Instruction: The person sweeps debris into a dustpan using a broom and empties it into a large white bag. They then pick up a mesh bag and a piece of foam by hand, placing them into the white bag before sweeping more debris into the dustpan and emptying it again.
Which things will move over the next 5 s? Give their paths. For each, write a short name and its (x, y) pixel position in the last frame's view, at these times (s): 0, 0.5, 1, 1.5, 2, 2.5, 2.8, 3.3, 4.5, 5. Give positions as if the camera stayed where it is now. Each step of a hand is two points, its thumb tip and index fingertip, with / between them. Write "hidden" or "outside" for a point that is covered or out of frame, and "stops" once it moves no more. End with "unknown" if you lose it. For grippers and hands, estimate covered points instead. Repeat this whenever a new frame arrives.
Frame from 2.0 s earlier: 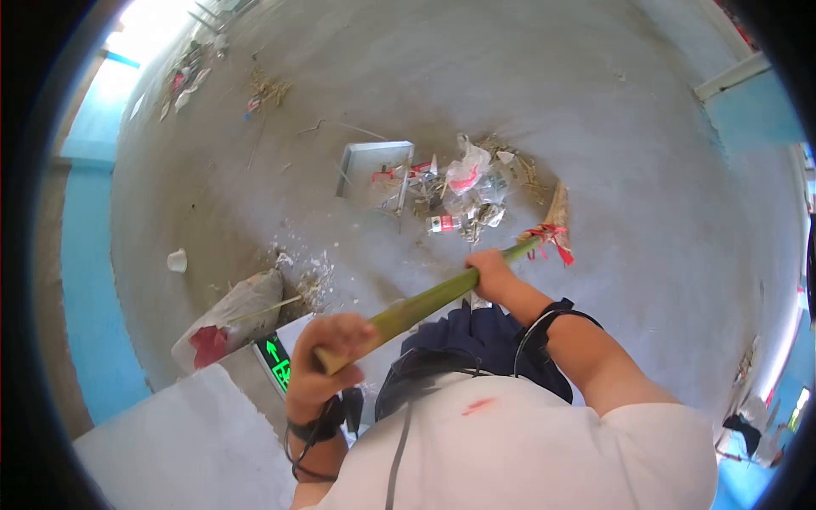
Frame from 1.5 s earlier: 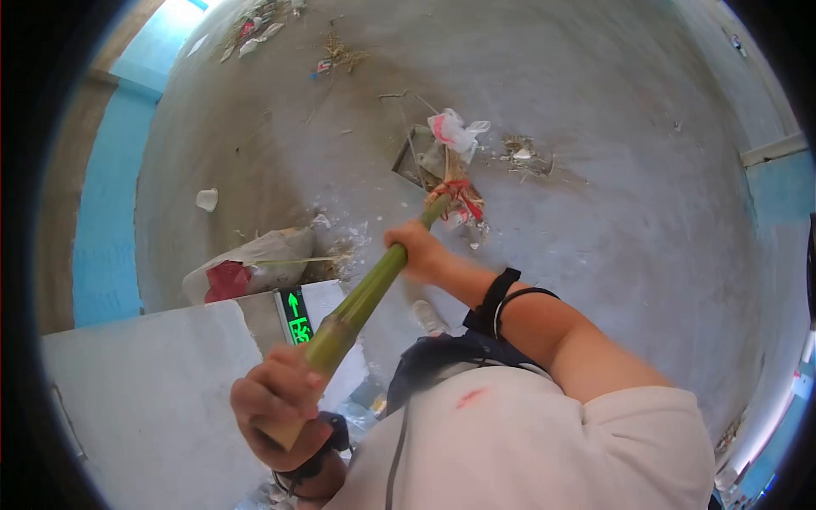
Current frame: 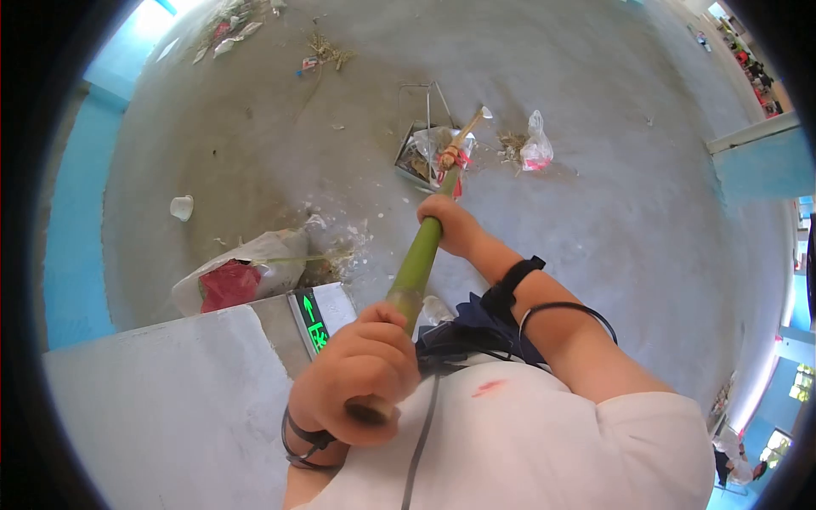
bamboo-handled straw broom: (426, 242) (583, 215) (584, 149) (599, 143) (652, 161) (455, 140) (332, 168) (442, 132) (627, 279) (559, 396)
clear plastic bag with pink print: (535, 144) (535, 144) (535, 144) (590, 56) (469, 141) (469, 141) (387, 63) (444, 156) stops
pile of straw and paper scraps: (430, 153) (430, 153) (430, 153) (600, 73) (430, 149) (430, 149) (394, 88) (418, 173) stops
left hand: (391, 416)/(376, 411) (602, 470)/(567, 492) (597, 165)/(587, 141) (750, 236)/(769, 231) (764, 250)/(781, 228) (367, 167)/(342, 119) (208, 277)/(171, 243) (314, 222)/(266, 147) (691, 451)/(690, 460) outside
right hand: (427, 233)/(421, 225) (555, 229)/(539, 218) (572, 165)/(562, 160) (542, 183)/(533, 180) (610, 193)/(599, 184) (455, 180)/(437, 171) (365, 193)/(344, 192) (463, 165)/(435, 162) (586, 283)/(574, 285) (527, 363)/(520, 363)

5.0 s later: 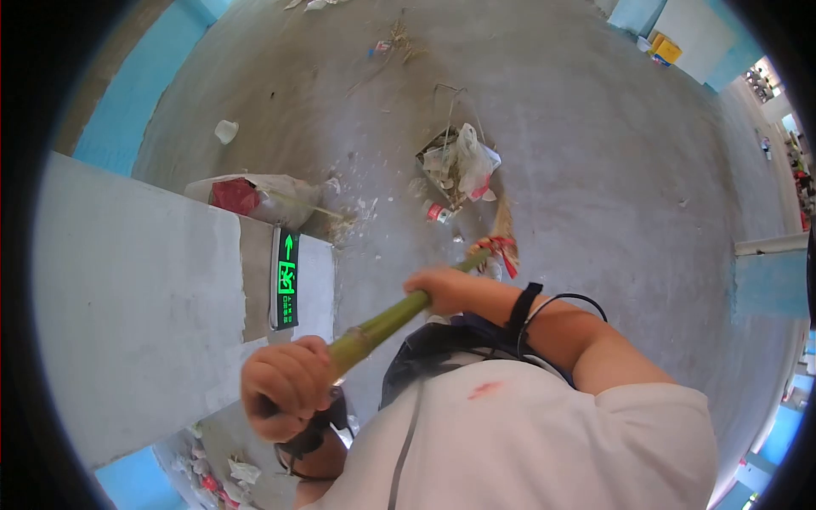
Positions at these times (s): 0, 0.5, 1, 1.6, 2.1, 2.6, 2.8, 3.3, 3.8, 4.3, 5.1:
bamboo-handled straw broom: (414, 303) (537, 180) (639, 95) (639, 119) (658, 147) (621, 110) (606, 102) (531, 110) (517, 89) (543, 51) (520, 47)
metal dustpan with wire handle: (455, 164) (455, 164) (455, 164) (455, 164) (455, 164) (455, 164) (455, 164) (519, 138) (538, 113) (555, 116) (563, 115)
clear plastic bag with pink print: (474, 162) (583, 70) (471, 136) (471, 136) (471, 136) (471, 136) (471, 136) (528, 116) (561, 97) (577, 111) (587, 114)
pile of straw and paper scraps: (445, 170) (573, 93) (463, 175) (463, 175) (463, 175) (463, 175) (463, 175) (516, 138) (531, 109) (548, 110) (558, 107)
left hand: (308, 429)/(298, 416) (650, 393)/(615, 376) unknown
right hand: (428, 302)/(420, 297) (494, 219)/(484, 210) (596, 153)/(586, 138) (624, 124)/(626, 113) (656, 153)/(667, 149) (623, 112)/(629, 117) (602, 101)/(611, 103) (516, 105)/(527, 104) (504, 83)/(510, 84) (533, 39)/(535, 39) (515, 42)/(514, 42)

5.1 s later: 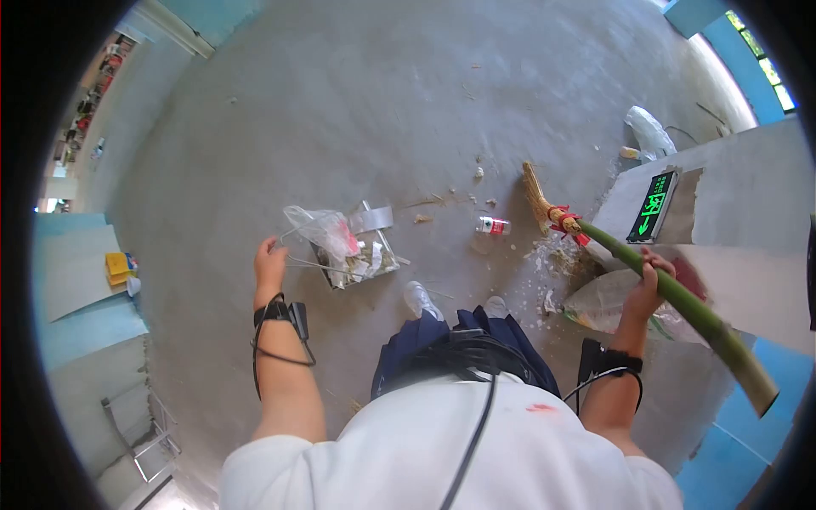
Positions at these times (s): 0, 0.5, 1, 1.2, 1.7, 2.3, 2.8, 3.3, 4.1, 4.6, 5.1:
bamboo-handled straw broom: (631, 259) (674, 336) (683, 335) (618, 330) (453, 381) (562, 314) (632, 344) (549, 395) (384, 482) outside outside
plastic bottle with red label: (492, 226) (492, 226) (492, 226) (492, 226) (492, 226) (492, 226) (492, 226) (492, 226) (492, 226) (492, 226) (352, 292)
pile of straw and paper scraps: (361, 260) (358, 243) stops
left hand: (284, 248)/(275, 237) outside/(717, 455) (694, 473)/(689, 460) (592, 467)/(587, 452) outside (457, 393)/(455, 365) outside outside outside outside outside
right hand: (645, 264)/(653, 261) (605, 311)/(610, 300) (635, 322)/(642, 314) (575, 311)/(580, 305) (439, 349)/(442, 335) (530, 297)/(540, 291) (545, 356)/(555, 343) (519, 351)/(520, 343) (407, 436)/(398, 431) (449, 490)/(438, 493) (346, 479)/(338, 479)

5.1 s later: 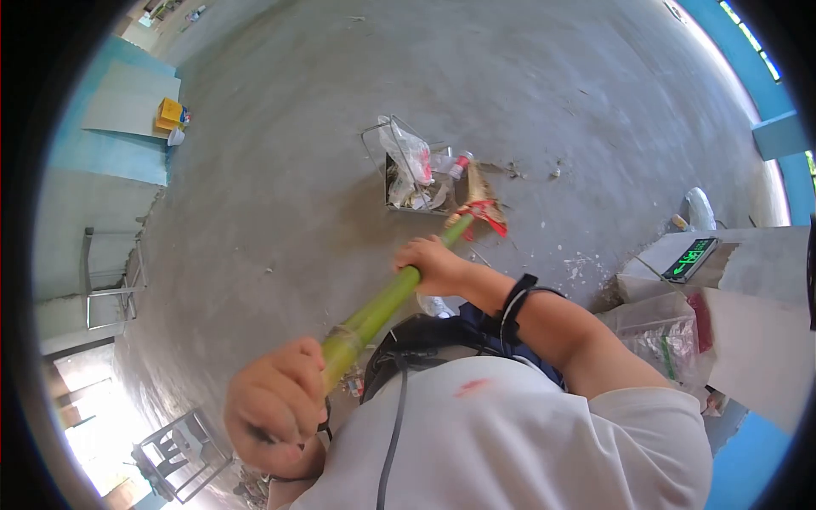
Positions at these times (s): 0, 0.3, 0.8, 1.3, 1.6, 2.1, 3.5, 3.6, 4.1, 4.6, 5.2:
bamboo-handled straw broom: (404, 282) (326, 297) (555, 214) (617, 206) (635, 285) (469, 361) (684, 191) (688, 171) (544, 71) (515, 98) (381, 262)
metal dustpan with wire handle: (418, 180) (418, 180) (418, 180) (418, 180) (418, 180) (418, 180) (418, 180) (418, 180) (418, 180) (364, 101) (263, 261)
plastic bottle with red label: (459, 164) hidden hidden hidden hidden hidden (435, 175) (435, 175) (435, 175) (371, 88) (259, 243)
pile of straw and paper scraps: (418, 194) (347, 193) (417, 200) (417, 200) (417, 200) (417, 200) (417, 200) (417, 200) (417, 200) (368, 107) (264, 269)
left hand: (305, 458)/(287, 446) outside (511, 308)/(488, 289) (724, 302)/(692, 305) (732, 475)/(694, 499) (456, 473)/(442, 477) (124, 228)/(125, 223) (111, 164)/(114, 161) (338, 90)/(340, 91) (360, 106)/(350, 113) (244, 281)/(241, 295)
right hand: (411, 284)/(403, 277) (354, 294)/(340, 288) (544, 228)/(536, 219) (570, 230)/(563, 223) (573, 289)/(568, 288) (468, 331)/(459, 331) (720, 189)/(729, 183) (742, 182)/(751, 172) (571, 56)/(586, 48) (534, 87)/(547, 72) (396, 272)/(396, 248)

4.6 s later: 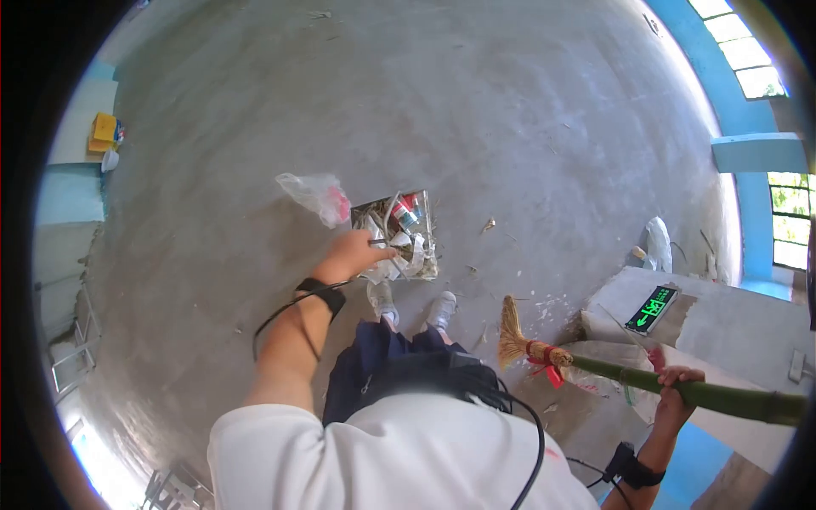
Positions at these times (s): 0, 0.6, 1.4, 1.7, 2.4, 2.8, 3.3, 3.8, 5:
bamboo-handled straw broom: (641, 380) outside outside outside outside outside outside outside outside
metal dustpan with wire handle: (395, 237) (303, 465) (333, 466) (288, 484) (332, 484) (360, 499) (443, 496) outside outside
clear plastic bag with pink print: (318, 196) (318, 196) (318, 196) (304, 427) (336, 380) (362, 375) (449, 379) (500, 418) (548, 490)
plastic bottle with red label: (405, 213) (292, 453) (323, 461) (280, 479) (318, 491) (349, 498) outside outside outside
pile of straw and paper scraps: (403, 251) (307, 471) (340, 468) (296, 486) (339, 490) (357, 501) (432, 498) outside outside
left hand: (393, 254)/(370, 251) (286, 484)/(282, 486) (333, 479)/(331, 478) (291, 489)/(292, 483) (326, 493)/(323, 486) (326, 508)/(323, 499) (391, 508)/(384, 507) outside outside
right hand: (666, 390)/(684, 377) outside outside outside outside outside outside outside outside

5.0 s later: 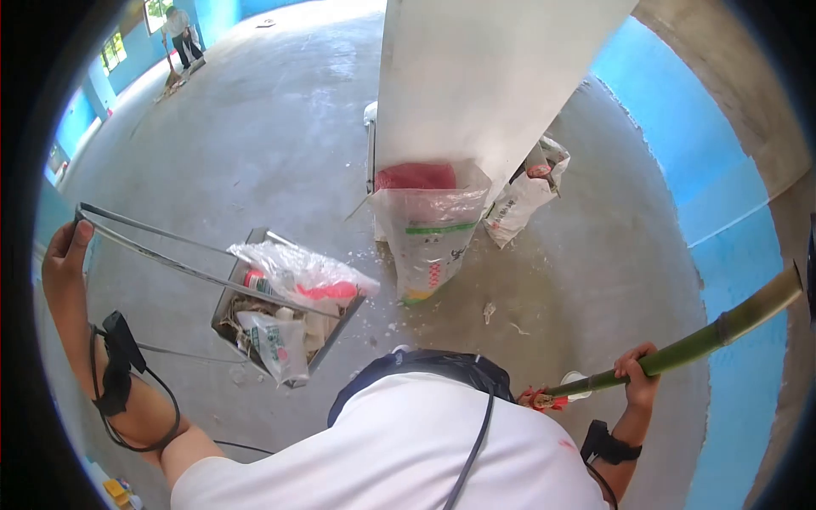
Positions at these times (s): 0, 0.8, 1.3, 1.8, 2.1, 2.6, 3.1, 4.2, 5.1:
bamboo-handled straw broom: (644, 367) (486, 230) (469, 236) (490, 244) (510, 242) (529, 220) (569, 164) (561, 148) (511, 159)
metal dustpan with wire handle: (287, 310) (397, 237) (434, 206) (498, 171) (525, 185) (527, 175) (529, 188) (532, 179) (529, 174)
clear plastic bag with pink print: (306, 273) (335, 207) (374, 176) (413, 184) (459, 196) (466, 180) (466, 180) (466, 180) (462, 205)
plastic bottle with red label: (259, 282) (364, 207) (409, 174) (482, 134) (509, 152) (515, 155) (514, 166) (517, 157) (518, 157)
pile of straw and paper scraps: (278, 334) (395, 254) (439, 218) (505, 186) (533, 201) (536, 189) (536, 200) (540, 189) (538, 186)
large white sack: (428, 229) (428, 229) (435, 238) (453, 234) (469, 232) (490, 228) (501, 233) stops
right hand: (629, 362)/(636, 359) (503, 246)/(492, 204) (479, 251)/(470, 238) (498, 262)/(487, 255) (510, 265)/(497, 259) (534, 241)/(519, 231) (575, 185)/(571, 175) (572, 158)/(583, 148) (491, 222)/(482, 212)

